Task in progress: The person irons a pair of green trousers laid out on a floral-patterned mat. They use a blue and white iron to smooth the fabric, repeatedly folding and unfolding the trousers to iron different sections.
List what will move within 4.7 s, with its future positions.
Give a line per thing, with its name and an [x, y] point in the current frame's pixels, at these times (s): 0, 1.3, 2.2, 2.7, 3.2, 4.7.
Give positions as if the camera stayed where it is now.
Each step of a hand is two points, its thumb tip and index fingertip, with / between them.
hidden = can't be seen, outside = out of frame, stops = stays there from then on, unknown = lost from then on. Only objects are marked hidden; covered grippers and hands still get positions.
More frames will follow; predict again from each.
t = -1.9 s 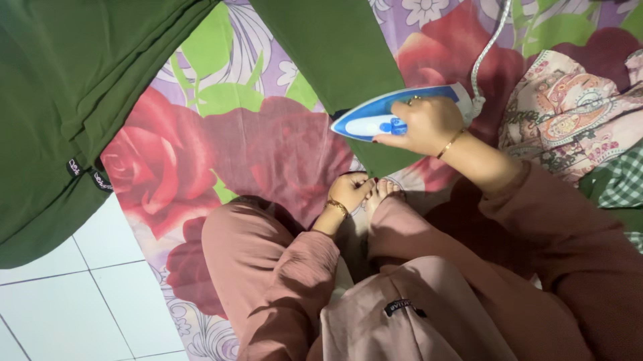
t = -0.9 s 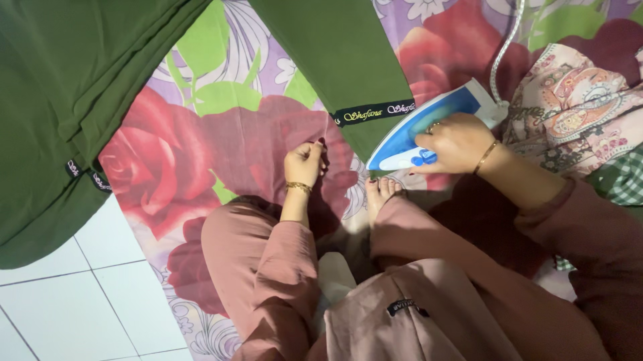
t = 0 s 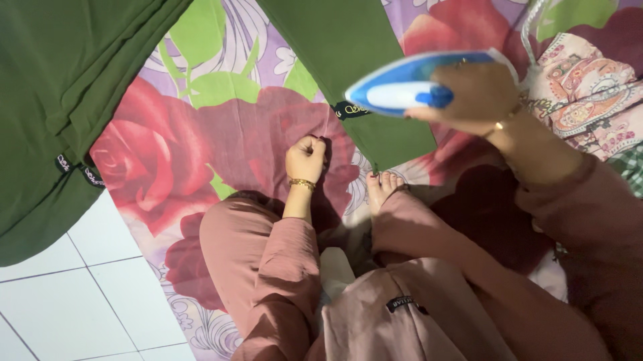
blue and white iron: [427, 85] [484, 47] [468, 41] [369, 64] [362, 26] [412, 109]
green trousers: [70, 52] [80, 56] [66, 40] [52, 40] [30, 45] [43, 30]
left hand: [321, 140]/[323, 151] [355, 130]/[354, 147] [377, 160]/[377, 166] [376, 162]/[376, 171] [379, 162]/[373, 176] [357, 178]/[348, 181]
right hand: [404, 110]/[424, 81] [432, 135]/[430, 138] [464, 25]/[488, 20] [350, 91]/[366, 58] [340, 57]/[361, 19] [393, 144]/[406, 117]

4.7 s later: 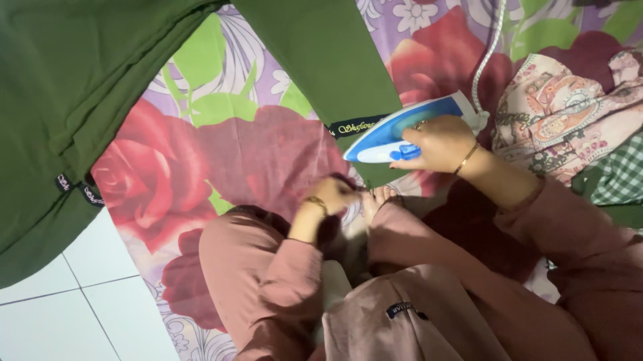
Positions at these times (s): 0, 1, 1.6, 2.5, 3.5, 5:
blue and white iron: [412, 132] [434, 138] [365, 80] [336, 11] outside [319, 11]
left hand: [358, 197]/[349, 200] [324, 149]/[328, 157] [355, 164]/[354, 142] [354, 171]/[358, 143] [350, 176]/[355, 146] [353, 177]/[356, 145]
right hand: [395, 165]/[407, 141] [428, 161]/[418, 136] [349, 108]/[363, 77] [316, 45]/[343, 8] outside [294, 32]/[319, 2]

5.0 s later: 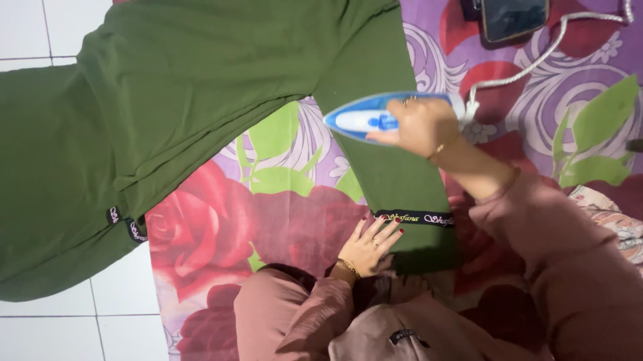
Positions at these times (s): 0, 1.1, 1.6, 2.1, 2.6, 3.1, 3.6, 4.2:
blue and white iron: [390, 116] [391, 54] [423, 78] [495, 124] [533, 140] stops
green trousers: [166, 95] [166, 95] [166, 95] [166, 95] [166, 95] [199, 110] [222, 126] [220, 150]
left hand: [391, 259]/[399, 230] [387, 257]/[395, 231] [388, 258]/[396, 232] [389, 258]/[396, 231] [390, 256]/[398, 229] [391, 264]/[381, 233] stops
right hand: [370, 135]/[398, 116] [387, 41]/[422, 35] [423, 60]/[454, 53] [499, 115]/[531, 110] [429, 214]/[439, 189] [439, 237]/[447, 214] [473, 264]/[486, 247] [495, 312]/[499, 298]

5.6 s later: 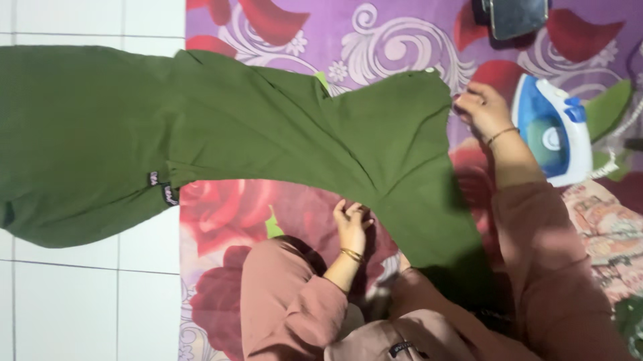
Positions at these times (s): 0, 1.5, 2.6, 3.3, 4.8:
green trousers: [236, 125] [225, 112] [214, 119] [225, 122] [221, 124]
left hand: [357, 210]/[346, 201] [259, 164]/[252, 160] [145, 211]/[135, 206] [149, 168]/[156, 178] [95, 195]/[82, 185]
right hand: [460, 100]/[466, 86] [383, 197]/[385, 175] [381, 202]/[381, 179] [357, 203]/[352, 185] [362, 196]/[357, 181]

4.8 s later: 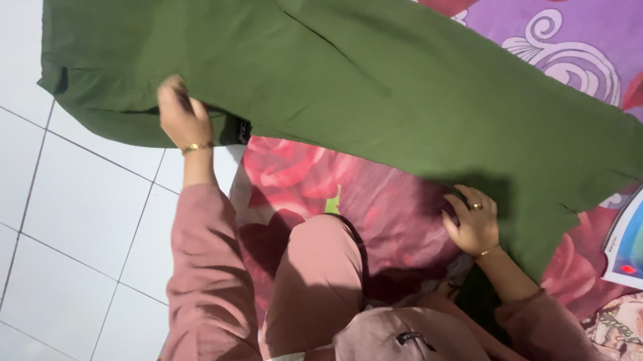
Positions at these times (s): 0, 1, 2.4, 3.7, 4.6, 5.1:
green trousers: [321, 75] [324, 81] [343, 83] [341, 114] [354, 102] [335, 119]
left hand: [187, 101]/[181, 85] [236, 148]/[233, 140] [257, 136]/[256, 130] [263, 163]/[261, 157] [371, 51]/[397, 18] [266, 40]/[261, 21]
right hand: [443, 213]/[447, 196] [448, 212]/[451, 196] [481, 316]/[482, 301] [609, 182]/[626, 157] [614, 158]/[616, 153] [611, 164]/[613, 168]

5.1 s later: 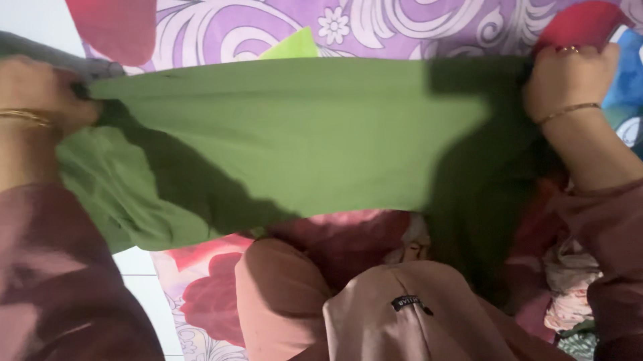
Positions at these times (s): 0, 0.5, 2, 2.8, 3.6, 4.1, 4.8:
blue and white iron: [625, 90] [625, 90] outside [500, 134] [548, 114] [485, 102] [529, 81]
green trousers: [236, 145] [267, 116] [232, 100] stops
left hand: [99, 100]/[81, 79] [211, 79]/[178, 25] [306, 152]/[281, 125] [307, 156]/[282, 129] [307, 155]/[284, 129] [303, 153]/[273, 134] [306, 145]/[272, 128]
right hand: [549, 74]/[553, 77] [491, 92]/[503, 68] outside [492, 149]/[531, 132] [555, 119]/[584, 103] [501, 126]/[528, 98] [555, 101]/[591, 66]

